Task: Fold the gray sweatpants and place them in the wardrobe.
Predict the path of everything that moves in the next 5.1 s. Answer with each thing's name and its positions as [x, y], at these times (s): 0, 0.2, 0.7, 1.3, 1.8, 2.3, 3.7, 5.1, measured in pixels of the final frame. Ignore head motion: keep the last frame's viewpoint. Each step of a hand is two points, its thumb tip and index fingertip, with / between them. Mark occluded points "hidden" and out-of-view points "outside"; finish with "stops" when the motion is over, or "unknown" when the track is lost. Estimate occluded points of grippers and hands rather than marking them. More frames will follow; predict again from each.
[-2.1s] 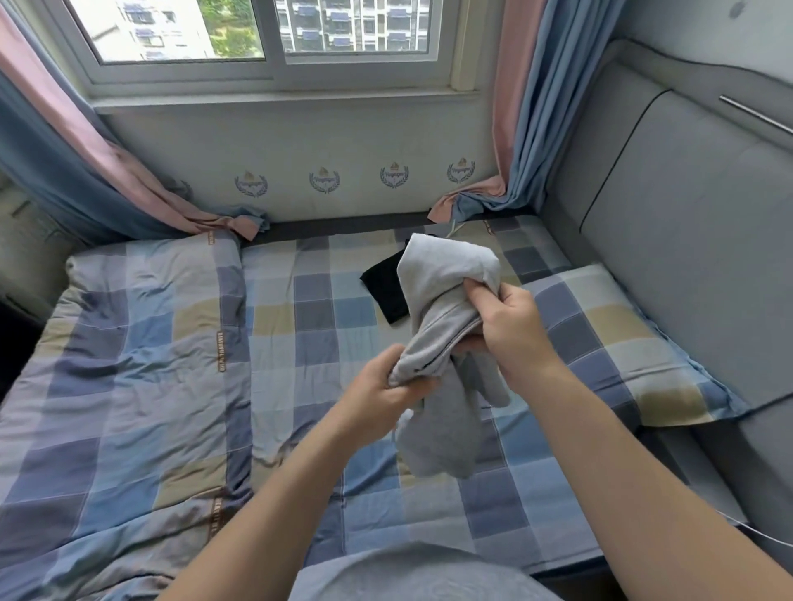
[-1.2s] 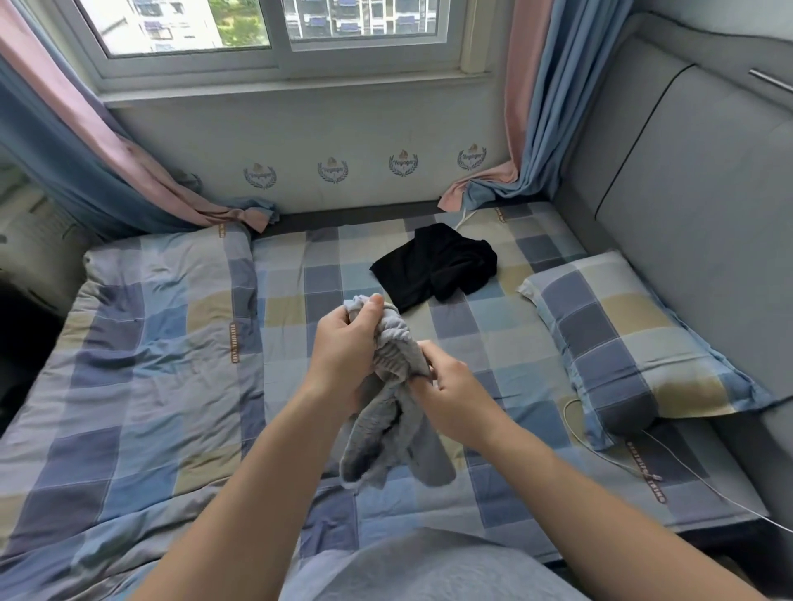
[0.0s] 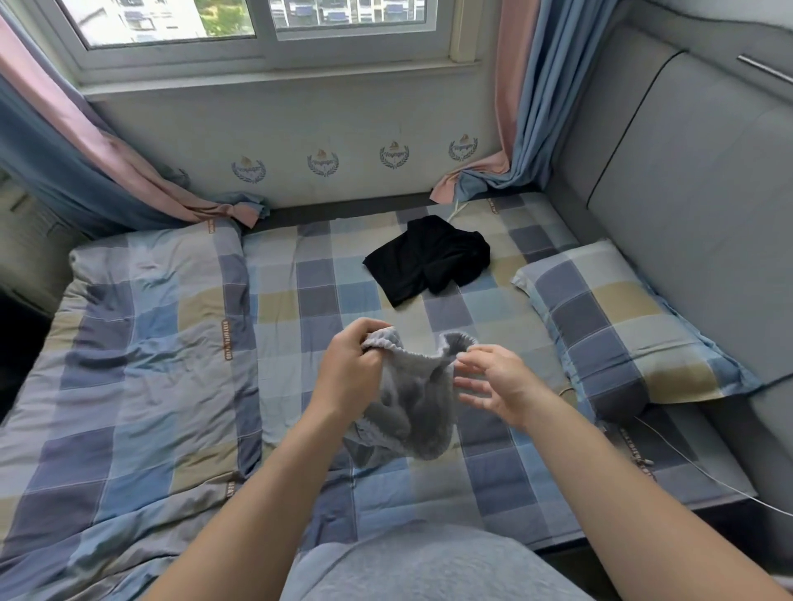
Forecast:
gray sweat shorts: [409, 394] [388, 424] [384, 423] [380, 422] [389, 431] [388, 420] [377, 407] [399, 432]
left hand: [376, 348]/[399, 335] [378, 345]/[397, 330] [291, 358]/[316, 344] [250, 412]/[259, 409] [274, 416]/[271, 411] [252, 406]/[269, 403] [302, 353]/[329, 361] [328, 397]/[339, 380]
right hand: [451, 358]/[454, 354] [397, 385]/[397, 326] [433, 365]/[430, 375] [517, 378]/[501, 381] [495, 368]/[501, 365] [518, 351]/[495, 350] [433, 337]/[439, 339] [412, 381]/[416, 369]

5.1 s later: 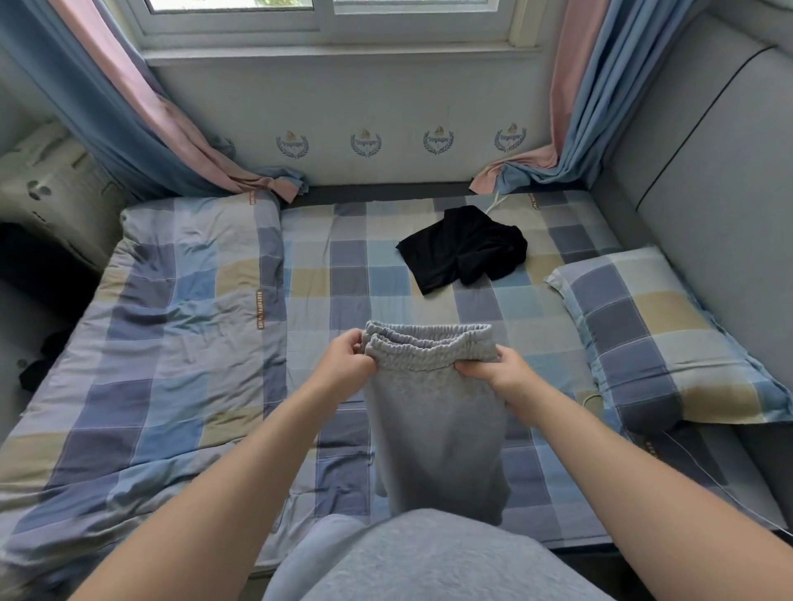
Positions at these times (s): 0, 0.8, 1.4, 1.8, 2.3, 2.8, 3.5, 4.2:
gray sweat shorts: [434, 415] [413, 383] [406, 480] [412, 453] [414, 453] [412, 463] [362, 584] hidden
left hand: [367, 373]/[378, 357] [367, 416]/[371, 410] [366, 571]/[369, 570] [374, 460]/[373, 456] [385, 471]/[359, 463] [393, 472]/[380, 478] [348, 540]/[333, 540] outside
right hand: [452, 367]/[455, 356] [444, 418]/[450, 416] [428, 581]/[429, 578] [435, 456]/[442, 454] [447, 464]/[475, 466] [433, 485]/[442, 482] [427, 594]/[439, 593] unknown

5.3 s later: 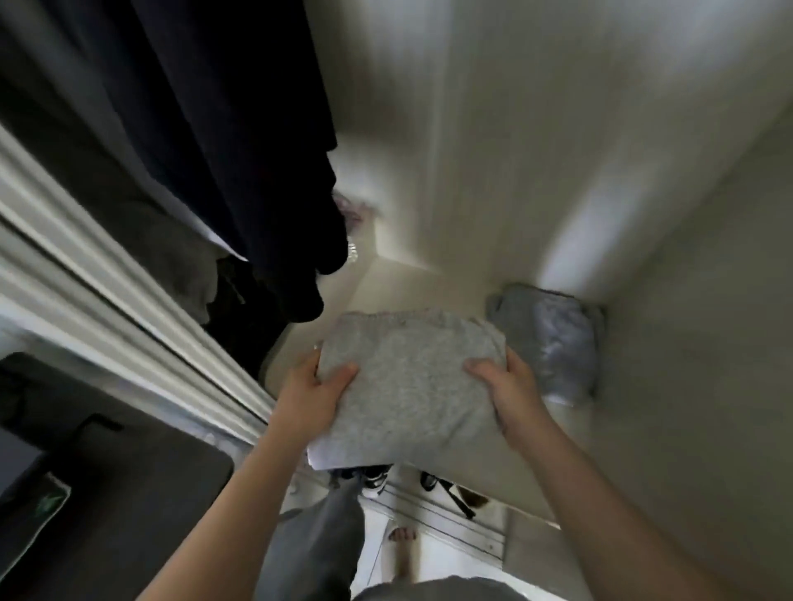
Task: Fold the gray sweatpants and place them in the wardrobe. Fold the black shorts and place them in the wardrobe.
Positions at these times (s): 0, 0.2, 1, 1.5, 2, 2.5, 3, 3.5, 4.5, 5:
gray sweat shorts: [409, 384] [457, 362] [546, 321] [545, 331] [547, 327] [551, 334] [551, 334] hidden hidden hidden
left hand: [352, 358]/[348, 358] [412, 331]/[414, 329] [522, 338]/[516, 312] [532, 341]/[527, 317] [503, 383]/[500, 355] [467, 472]/[454, 442] outside outside unknown
right hand: [464, 365]/[469, 343] [508, 345]/[516, 333] [565, 347]/[583, 324] [550, 356]/[569, 340] [538, 384]/[554, 365] [491, 479]/[499, 451] outside/[442, 576] outside unknown

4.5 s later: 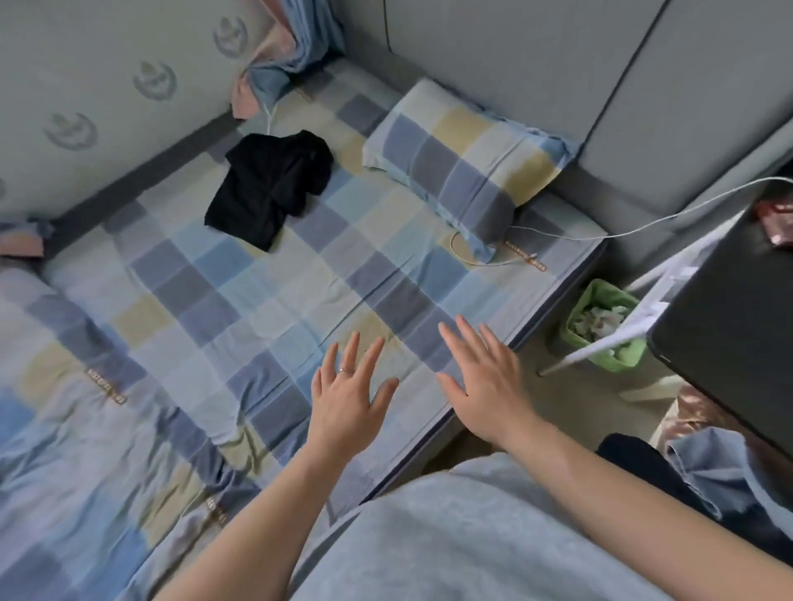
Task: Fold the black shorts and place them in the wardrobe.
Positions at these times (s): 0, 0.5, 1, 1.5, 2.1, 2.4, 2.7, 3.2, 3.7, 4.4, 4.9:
black shorts: [268, 183] [268, 183] [268, 183] [268, 188] [267, 188] [264, 192] [280, 241] [343, 313] [375, 331] [258, 428] [168, 476]
left hand: [393, 375]/[379, 337] [306, 283]/[295, 261] [252, 253]/[247, 241] [246, 236]/[242, 223] [241, 233]/[242, 223] [249, 248]/[253, 247] [285, 305]/[283, 312] [285, 311]/[297, 317] [261, 318]/[278, 314] [167, 411]/[185, 417] outside
right hand: [440, 368]/[444, 320] [362, 279]/[359, 245] [274, 252]/[271, 231] [258, 255]/[258, 233] [262, 246]/[258, 238] [278, 239]/[281, 238] [320, 286]/[321, 286] [352, 265]/[339, 266] [337, 239]/[345, 258] [140, 377]/[128, 392] [263, 375]/[264, 396]

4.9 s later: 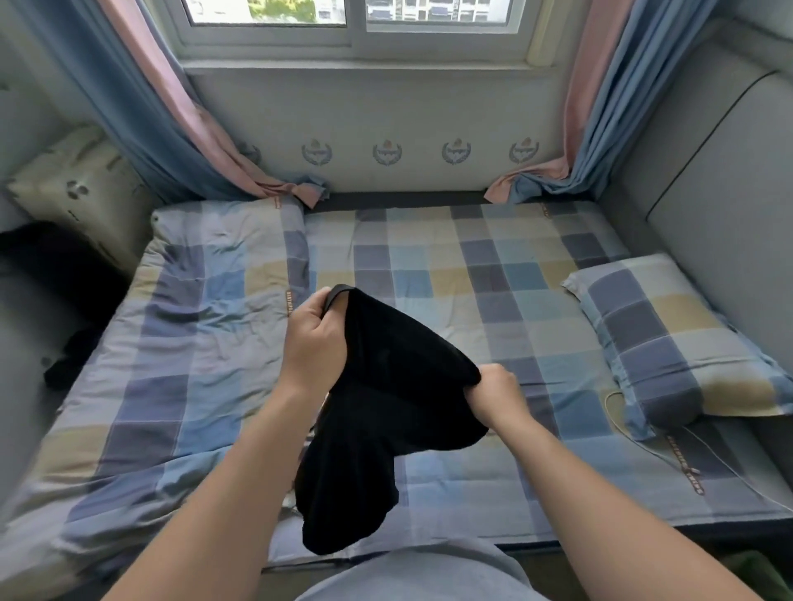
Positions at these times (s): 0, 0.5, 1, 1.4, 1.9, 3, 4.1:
black shorts: [382, 403] [397, 407] [414, 386] [377, 396] [434, 411] [424, 407] [344, 469]
left hand: [341, 292]/[359, 312] [423, 395]/[420, 360] [392, 298]/[405, 310] [370, 307]/[371, 298] [421, 390]/[428, 371] [392, 424]/[387, 425] [330, 414]/[343, 396]
right hand: [476, 388]/[474, 402] [414, 339]/[407, 337] [396, 380]/[400, 341] [417, 379]/[413, 394] [414, 330]/[403, 337] [423, 337]/[414, 341] [396, 396]/[405, 394]

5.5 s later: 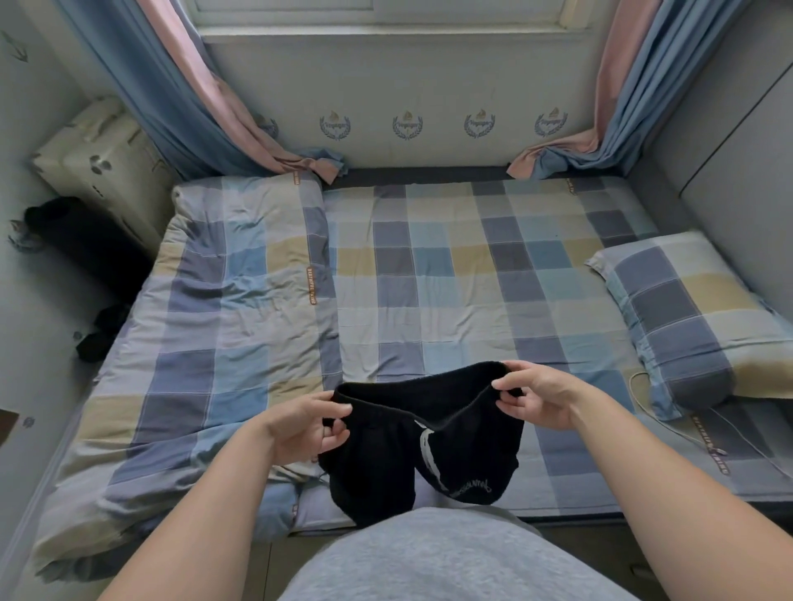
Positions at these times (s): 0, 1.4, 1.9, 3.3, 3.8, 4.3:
black shorts: [421, 440] [421, 398] [431, 406] [508, 361] [490, 457] [494, 446]
left hand: [354, 413]/[356, 396] [429, 379]/[427, 338] [416, 380]/[428, 353] [478, 392]/[486, 379] [469, 548]/[470, 542] [475, 448]/[467, 441]
right hand: [493, 390]/[490, 368] [436, 348]/[414, 353] [461, 384]/[442, 375] [528, 397]/[532, 386] [509, 558]/[513, 550] [509, 450]/[517, 454]

